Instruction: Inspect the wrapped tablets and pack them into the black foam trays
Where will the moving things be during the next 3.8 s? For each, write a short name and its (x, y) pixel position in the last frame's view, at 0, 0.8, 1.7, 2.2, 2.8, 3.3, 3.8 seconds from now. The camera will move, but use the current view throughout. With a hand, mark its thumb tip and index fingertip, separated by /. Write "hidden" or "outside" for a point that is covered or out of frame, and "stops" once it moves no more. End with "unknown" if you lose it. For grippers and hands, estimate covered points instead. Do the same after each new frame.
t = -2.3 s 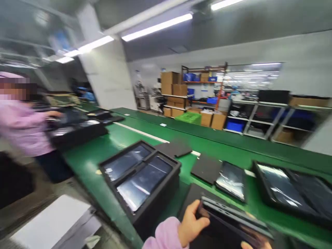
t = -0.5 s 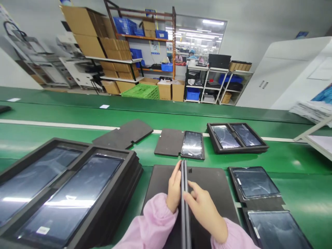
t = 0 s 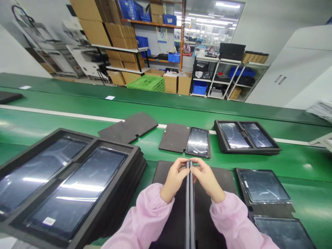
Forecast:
film-wrapped tablet: (187, 204) (190, 209) (191, 223) (195, 230) (194, 203) (199, 189) (194, 173)
film-wrapped tablet: (192, 204) (195, 209) (196, 223) (202, 231) (200, 203) (205, 189) (200, 174)
left hand: (189, 170)/(189, 162) (192, 177)/(191, 162) (193, 194)/(188, 171) (190, 201)/(198, 182) (187, 150)/(197, 152) (190, 145)/(197, 148) (186, 157)/(187, 148)
right hand: (190, 168)/(189, 161) (194, 176)/(192, 161) (194, 197)/(198, 172) (203, 194)/(201, 181) (192, 157)/(194, 149) (193, 150)/(194, 144) (199, 157)/(201, 146)

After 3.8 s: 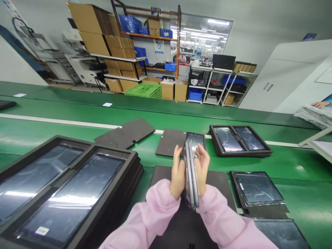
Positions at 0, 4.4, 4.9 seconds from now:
film-wrapped tablet: (189, 175) (170, 197) (174, 193)
film-wrapped tablet: (195, 175) (260, 245) (260, 245)
right hand: (193, 160)/(195, 149) (196, 195)/(199, 200) unknown

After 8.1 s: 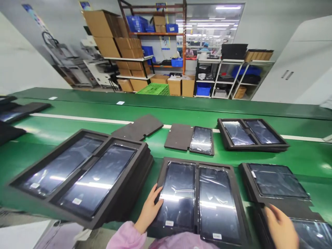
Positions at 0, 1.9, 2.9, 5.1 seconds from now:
black foam tray: (197, 199) hidden (217, 184) (217, 184)
right hand: (252, 198)/(251, 197) (185, 205)/(184, 200) (236, 218)/(233, 222) unknown

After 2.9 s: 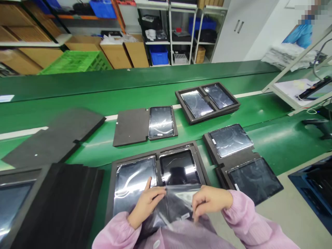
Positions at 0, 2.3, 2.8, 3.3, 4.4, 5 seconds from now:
film-wrapped tablet: (254, 180) hidden (150, 150) (252, 179) stops
film-wrapped tablet: (134, 187) hidden (145, 188) (149, 215) (148, 181) (153, 196)
film-wrapped tablet: (181, 180) hidden (124, 171) (123, 237) (136, 164) (145, 205)

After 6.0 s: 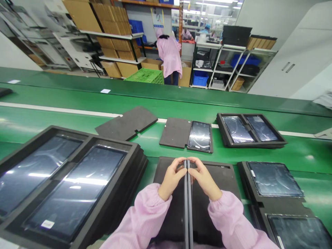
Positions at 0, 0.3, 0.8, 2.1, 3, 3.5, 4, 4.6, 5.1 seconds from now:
film-wrapped tablet: (186, 204) (186, 206) (186, 215) (189, 221) (193, 236) (192, 235) outside (192, 236) (191, 234)
film-wrapped tablet: (190, 204) (190, 206) (191, 215) (210, 222) (217, 237) (217, 236) outside (217, 238) (216, 236)
left hand: (186, 169)/(187, 160) (187, 172)/(187, 159) (187, 177)/(185, 159) (178, 191)/(185, 192) (179, 196)/(185, 194) (178, 196)/(184, 195) unknown
right hand: (188, 170)/(187, 160) (188, 174)/(186, 160) (188, 180)/(189, 157) outside/(205, 206) outside/(212, 223) outside/(211, 221) outside/(212, 224) outside/(212, 220) outside/(211, 219)

